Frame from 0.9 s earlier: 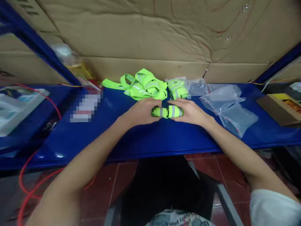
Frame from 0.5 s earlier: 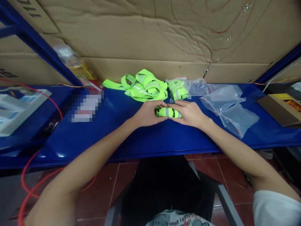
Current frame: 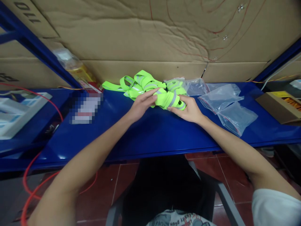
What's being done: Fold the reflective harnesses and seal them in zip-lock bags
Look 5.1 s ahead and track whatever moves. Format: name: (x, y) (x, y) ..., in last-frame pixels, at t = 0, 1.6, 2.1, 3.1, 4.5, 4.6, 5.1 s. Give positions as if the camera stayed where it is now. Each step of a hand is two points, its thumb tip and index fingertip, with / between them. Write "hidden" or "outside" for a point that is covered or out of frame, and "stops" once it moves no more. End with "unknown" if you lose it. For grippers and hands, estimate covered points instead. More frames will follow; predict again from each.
folded neon reflective harness: (168, 100) hidden (165, 107) (162, 110) (161, 103) (160, 103) (158, 100)
clear zip-lock bag: (195, 87) (195, 87) (195, 84) (175, 87) (172, 89) (171, 90) (172, 92)
clear zip-lock bag: hidden hidden hidden (195, 81) (200, 96) stops
right hand: (168, 109)/(170, 104) (192, 81)/(191, 81) (206, 83)/(205, 83) (176, 99)/(173, 90) (170, 104)/(164, 100) (169, 105)/(163, 102) (168, 104)/(169, 113)

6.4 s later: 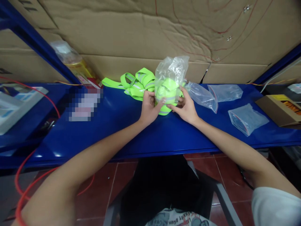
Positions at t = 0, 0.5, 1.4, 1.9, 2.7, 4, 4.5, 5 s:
folded neon reflective harness: (166, 95) (169, 95) (169, 93) (171, 92) stops
clear zip-lock bag: (171, 80) (170, 81) (169, 89) (172, 90) stops
left hand: (167, 99)/(156, 97) (168, 108)/(157, 94) (167, 103)/(158, 84) (167, 101)/(166, 95) (165, 102)/(164, 105) (166, 107)/(170, 102) (165, 106)/(169, 105) (163, 106)/(166, 105)
right hand: (167, 107)/(176, 84) (173, 108)/(175, 88) (173, 103)/(178, 82) (175, 100)/(173, 91) (172, 101)/(170, 95) (179, 97)/(179, 88) (172, 106)/(169, 99) (174, 104)/(172, 104)

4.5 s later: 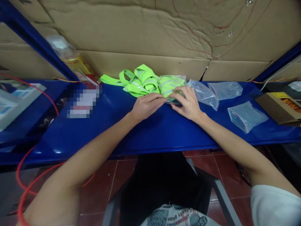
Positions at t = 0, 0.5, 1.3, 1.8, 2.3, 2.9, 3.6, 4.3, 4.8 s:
folded neon reflective harness: (170, 88) (171, 88) (178, 89) (171, 114) (170, 116) (167, 115) (167, 115) (169, 117) (170, 118)
clear zip-lock bag: (171, 89) (172, 89) (182, 85) (171, 111) (170, 113) (168, 112) (168, 113) (169, 114) (170, 115)
left hand: (164, 103)/(168, 102) (162, 103)/(166, 102) (154, 92)/(158, 81) (168, 95)/(166, 102) (166, 94)/(166, 98) (162, 93)/(163, 96) (162, 92)/(165, 96) (164, 93)/(167, 97) (167, 95)/(169, 100)
right hand: (171, 103)/(168, 96) (173, 101)/(171, 101) (185, 88)/(195, 72) (177, 90)/(172, 95) (174, 92)/(172, 96) (176, 90)/(178, 94) (177, 91)/(177, 93) (175, 93)/(175, 94) (174, 96)/(175, 95)

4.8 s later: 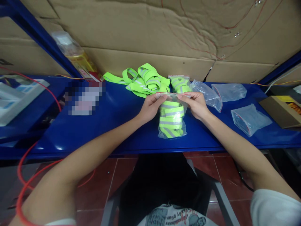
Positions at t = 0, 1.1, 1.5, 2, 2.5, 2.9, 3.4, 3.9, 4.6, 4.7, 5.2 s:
folded neon reflective harness: (171, 119) (173, 118) (173, 119) (173, 121) (173, 122) (173, 121) (174, 123) stops
clear zip-lock bag: (172, 116) (174, 116) (174, 116) (173, 119) stops
left hand: (169, 95)/(171, 101) (167, 93)/(163, 100) (168, 93)/(164, 100) (170, 98)/(170, 99) (170, 98)/(169, 99) (170, 99)/(169, 99) (173, 102)/(171, 100) (174, 102)/(173, 101) (172, 100)/(168, 102) (172, 100)/(168, 103) (170, 95)/(170, 101)
right hand: (176, 96)/(177, 96) (176, 97)/(177, 96) (176, 97)/(177, 97) (175, 100)/(175, 101) (176, 98)/(177, 98) (176, 99)/(177, 100) (174, 101)/(176, 101) stops

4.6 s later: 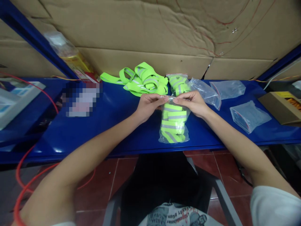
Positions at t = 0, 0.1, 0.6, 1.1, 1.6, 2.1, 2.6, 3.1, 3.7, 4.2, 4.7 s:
folded neon reflective harness: (174, 122) (174, 122) (174, 121) (173, 126) (172, 128) (174, 128) (175, 124) (176, 125) (175, 124) (175, 125) (167, 100)
clear zip-lock bag: (174, 120) (174, 120) (174, 118) (173, 124) (172, 126) (173, 126) (174, 122) (175, 123) (174, 122) (175, 123) (166, 97)
left hand: (170, 99)/(167, 101) (170, 99)/(167, 102) (168, 94)/(168, 99) (172, 103)/(168, 104) (171, 105)/(168, 105) (165, 108)/(163, 109) (166, 105)/(161, 109) (166, 105)/(161, 110) (168, 105)/(162, 108) (171, 104)/(161, 110) (151, 79)/(146, 90)
right hand: (172, 102)/(173, 101) (172, 102)/(174, 102) (173, 100)/(174, 100) (171, 105)/(171, 104) (170, 106)/(171, 105) (170, 105)/(169, 103) (172, 100)/(170, 99) (171, 100)/(169, 100) (172, 99)/(171, 99) (173, 99)/(172, 99) (178, 99)/(171, 92)

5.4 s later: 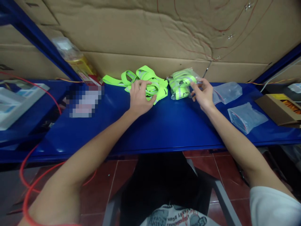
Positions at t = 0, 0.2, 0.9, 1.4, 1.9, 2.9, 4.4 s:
loose neon reflective harness: (152, 85) (152, 85) (152, 84) (159, 91) (166, 107) (168, 107) (170, 130)
left hand: (160, 95)/(151, 84) (162, 97)/(152, 81) (150, 83)/(148, 76) (145, 74)/(146, 78) (158, 89)/(157, 84) (169, 121)/(166, 110) (166, 107)/(163, 101)
right hand: (190, 81)/(193, 77) (189, 83)/(193, 78) (168, 105)/(165, 101) (170, 108)/(179, 77) (173, 102)/(186, 109) (177, 101)/(178, 99) (170, 121)/(175, 111)

